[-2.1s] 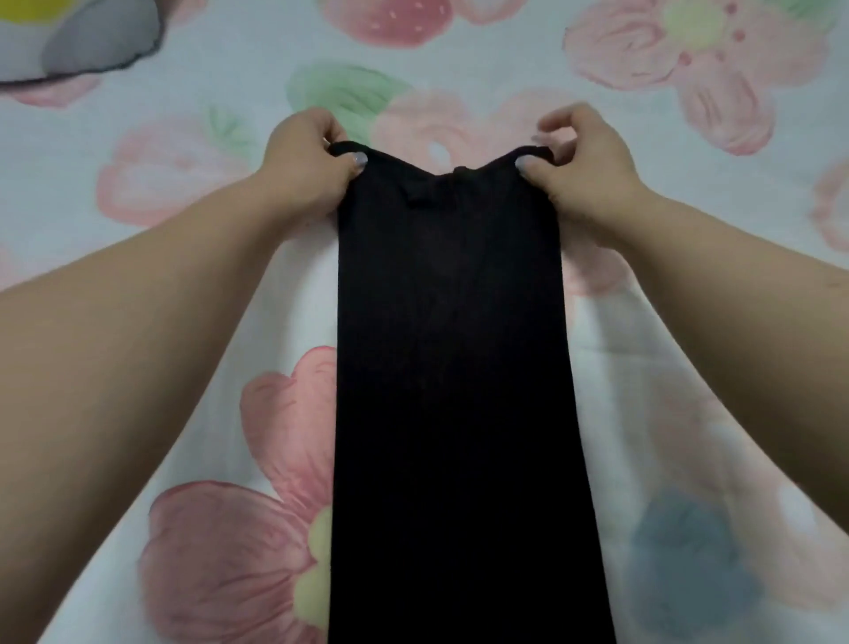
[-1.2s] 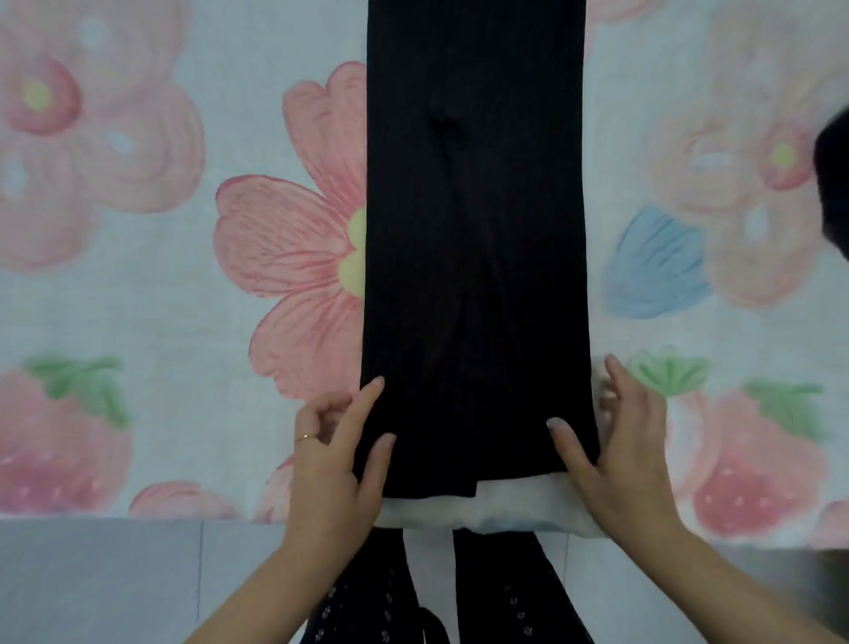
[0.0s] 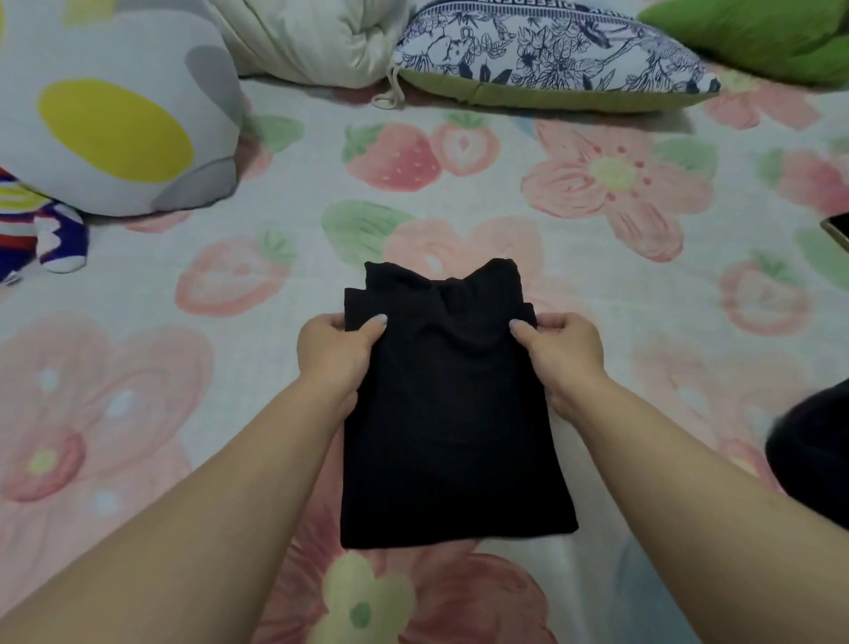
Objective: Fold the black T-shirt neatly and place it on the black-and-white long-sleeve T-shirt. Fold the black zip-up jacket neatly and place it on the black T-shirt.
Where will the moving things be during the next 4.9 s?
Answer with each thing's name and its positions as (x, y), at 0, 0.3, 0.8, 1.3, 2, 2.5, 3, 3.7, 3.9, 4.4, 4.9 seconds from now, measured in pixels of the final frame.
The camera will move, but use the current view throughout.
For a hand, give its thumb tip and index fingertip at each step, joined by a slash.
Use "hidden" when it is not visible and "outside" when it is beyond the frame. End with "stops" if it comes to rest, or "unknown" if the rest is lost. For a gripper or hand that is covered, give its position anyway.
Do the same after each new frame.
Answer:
plain black T-shirt: (454, 412) (453, 393) (454, 399) (453, 389) outside hidden outside outside stops
left hand: (383, 313)/(376, 319) (364, 259)/(365, 262) (421, 370)/(411, 325) (392, 338)/(333, 348) outside unknown
right hand: (512, 319)/(523, 321) (531, 265)/(533, 265) (463, 337)/(456, 294) (518, 348)/(534, 359) outside/(326, 643) outside outside outside (463, 478)/(493, 441) outside outside

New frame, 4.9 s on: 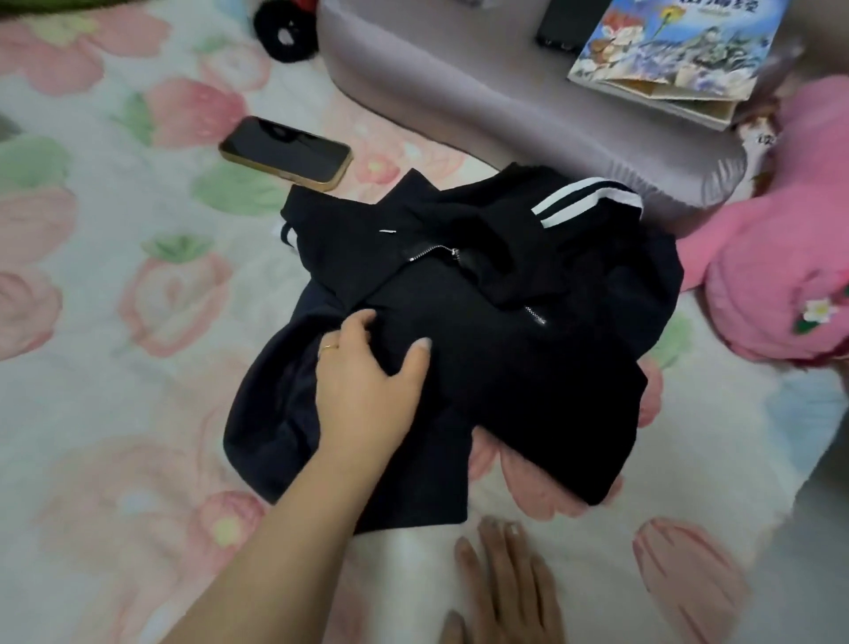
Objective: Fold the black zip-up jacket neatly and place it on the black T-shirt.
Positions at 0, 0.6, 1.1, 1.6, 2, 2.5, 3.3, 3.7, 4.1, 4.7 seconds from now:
black zip-up jacket with white stripes: (491, 305) (497, 278) hidden hidden hidden hidden hidden hidden hidden hidden
left hand: (425, 336)/(373, 302) (384, 164)/(382, 129) unknown
right hand: (457, 584)/(460, 531) (449, 613)/(461, 532) outside/(447, 606) unknown

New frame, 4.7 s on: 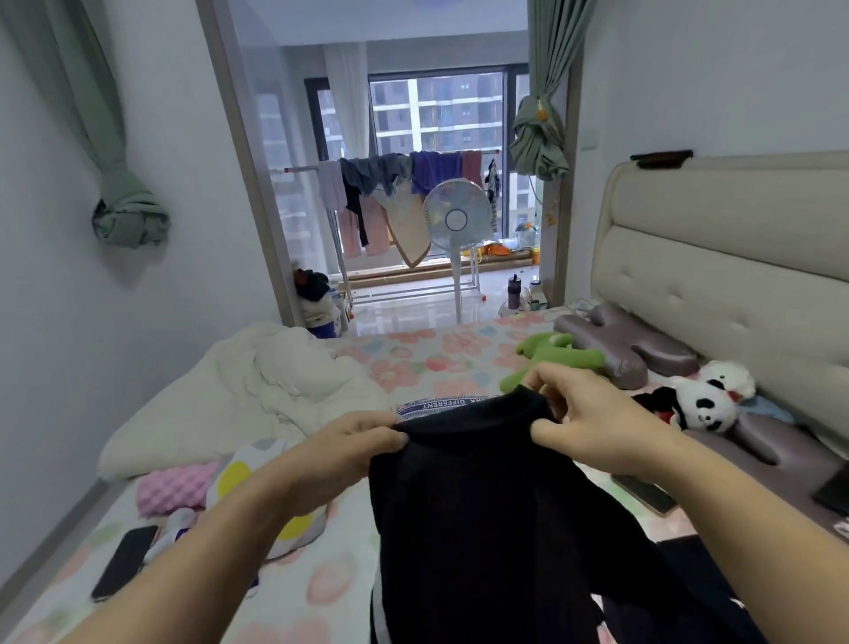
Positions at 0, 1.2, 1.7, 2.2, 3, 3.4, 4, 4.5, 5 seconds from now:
black zip-up jacket with white stripes: (491, 551) (470, 541) (460, 550) (452, 529) (449, 526) (427, 566) (414, 617) outside outside
left hand: (409, 445)/(428, 465) (418, 422)/(407, 449) (404, 423)/(374, 437) (362, 421)/(332, 416) (291, 417)/(289, 429) (269, 447)/(261, 454) (248, 545)/(260, 552) (338, 643)/(327, 599) outside
right hand: (530, 426)/(520, 413) (529, 438)/(521, 425) (503, 453)/(551, 453) (524, 423)/(550, 425) (593, 409)/(599, 400) (566, 482)/(602, 482) (585, 530)/(615, 541) (526, 596)/(537, 567) outside

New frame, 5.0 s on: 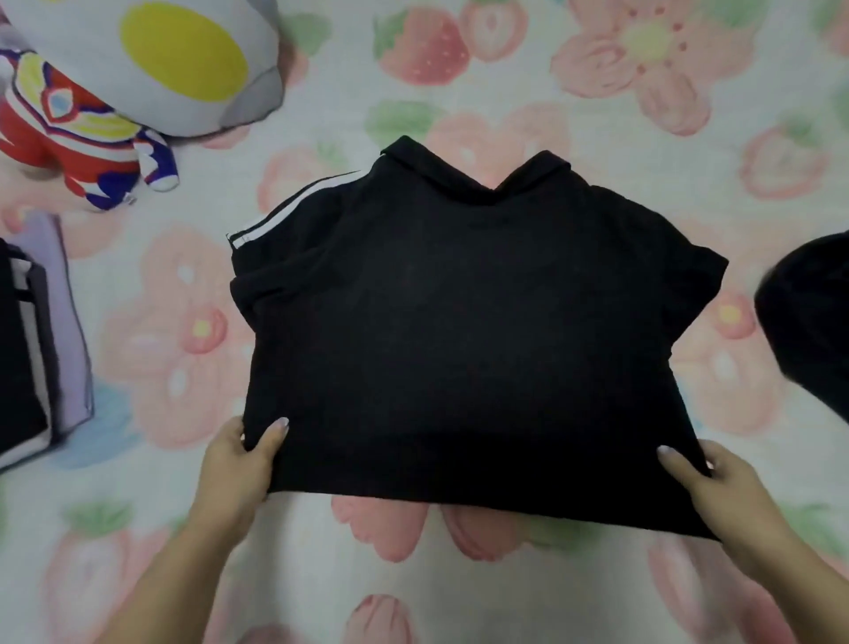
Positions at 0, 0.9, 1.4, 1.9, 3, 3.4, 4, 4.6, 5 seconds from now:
black zip-up jacket with white stripes: (471, 345) (478, 378) (471, 351) (470, 338) (480, 358) (457, 365) (394, 358) (500, 359) (489, 353)
left hand: (286, 418)/(283, 427) (218, 264)/(196, 253) (403, 156)/(367, 155) (388, 276)/(370, 231) (277, 476)/(277, 466) (281, 414)/(255, 415) (290, 428)/(284, 425) (423, 413)/(407, 374) (426, 414)/(401, 368)
right hand: (656, 448)/(655, 458) (720, 257)/(781, 244) (533, 162)/(558, 156) (531, 261)/(542, 222) (696, 460)/(692, 463) (503, 335)/(517, 310) (265, 244)/(240, 239) (364, 314)/(335, 292) (372, 207)/(358, 171)

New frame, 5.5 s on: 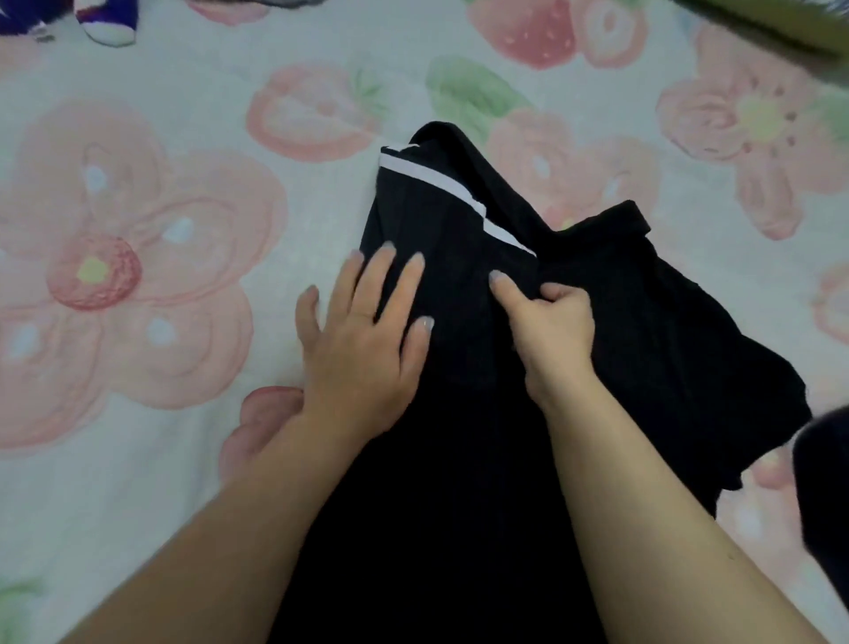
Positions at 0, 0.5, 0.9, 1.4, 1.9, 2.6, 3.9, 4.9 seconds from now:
black zip-up jacket with white stripes: (511, 425) (515, 428) (512, 429) (552, 406) (545, 414) (457, 425) (465, 440) (503, 311)
left hand: (417, 316)/(406, 262) (442, 189)/(424, 181) (445, 182)/(421, 173) (754, 391)/(730, 378) (728, 388)/(715, 386) (537, 264)/(523, 181) (317, 574)/(330, 454) (415, 209)/(388, 193)
right hand: (490, 270)/(539, 281) (498, 293)/(549, 287) (499, 337)/(537, 335) (700, 500)/(732, 501) (665, 522)/(677, 526) outside/(418, 628) (507, 626)/(502, 606) (587, 318)/(612, 337)

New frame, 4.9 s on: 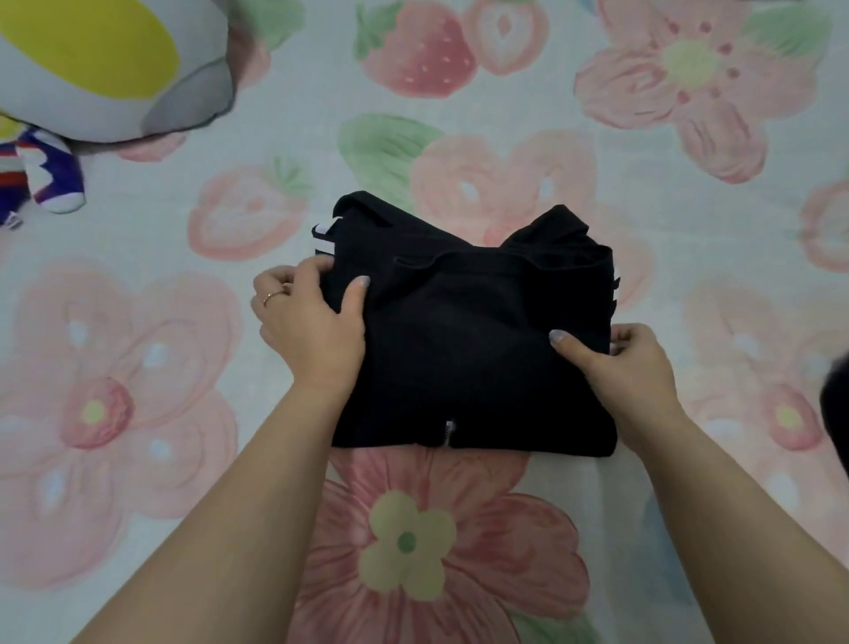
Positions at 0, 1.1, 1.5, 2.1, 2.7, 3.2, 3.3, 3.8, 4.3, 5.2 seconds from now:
black zip-up jacket with white stripes: (471, 339) (461, 337) (495, 353) (370, 540) (363, 539) (362, 527) (365, 521) (362, 538) (361, 518) (359, 546)
left hand: (356, 272)/(329, 264) (497, 394)/(470, 316) (648, 389)/(543, 272) (219, 609)/(211, 535) (207, 425)/(169, 400) (193, 411)/(179, 422) (217, 399)/(203, 398) (195, 448)/(193, 452) (157, 535)/(128, 547) (244, 557)/(218, 517)
right hand: (551, 326)/(588, 335) (553, 331)/(619, 329) (515, 405)/(540, 289) outside (498, 429)/(503, 445) (470, 389)/(490, 408) (465, 369)/(493, 392) (527, 399)/(522, 389) (499, 465)/(529, 460) (428, 526)/(451, 463)

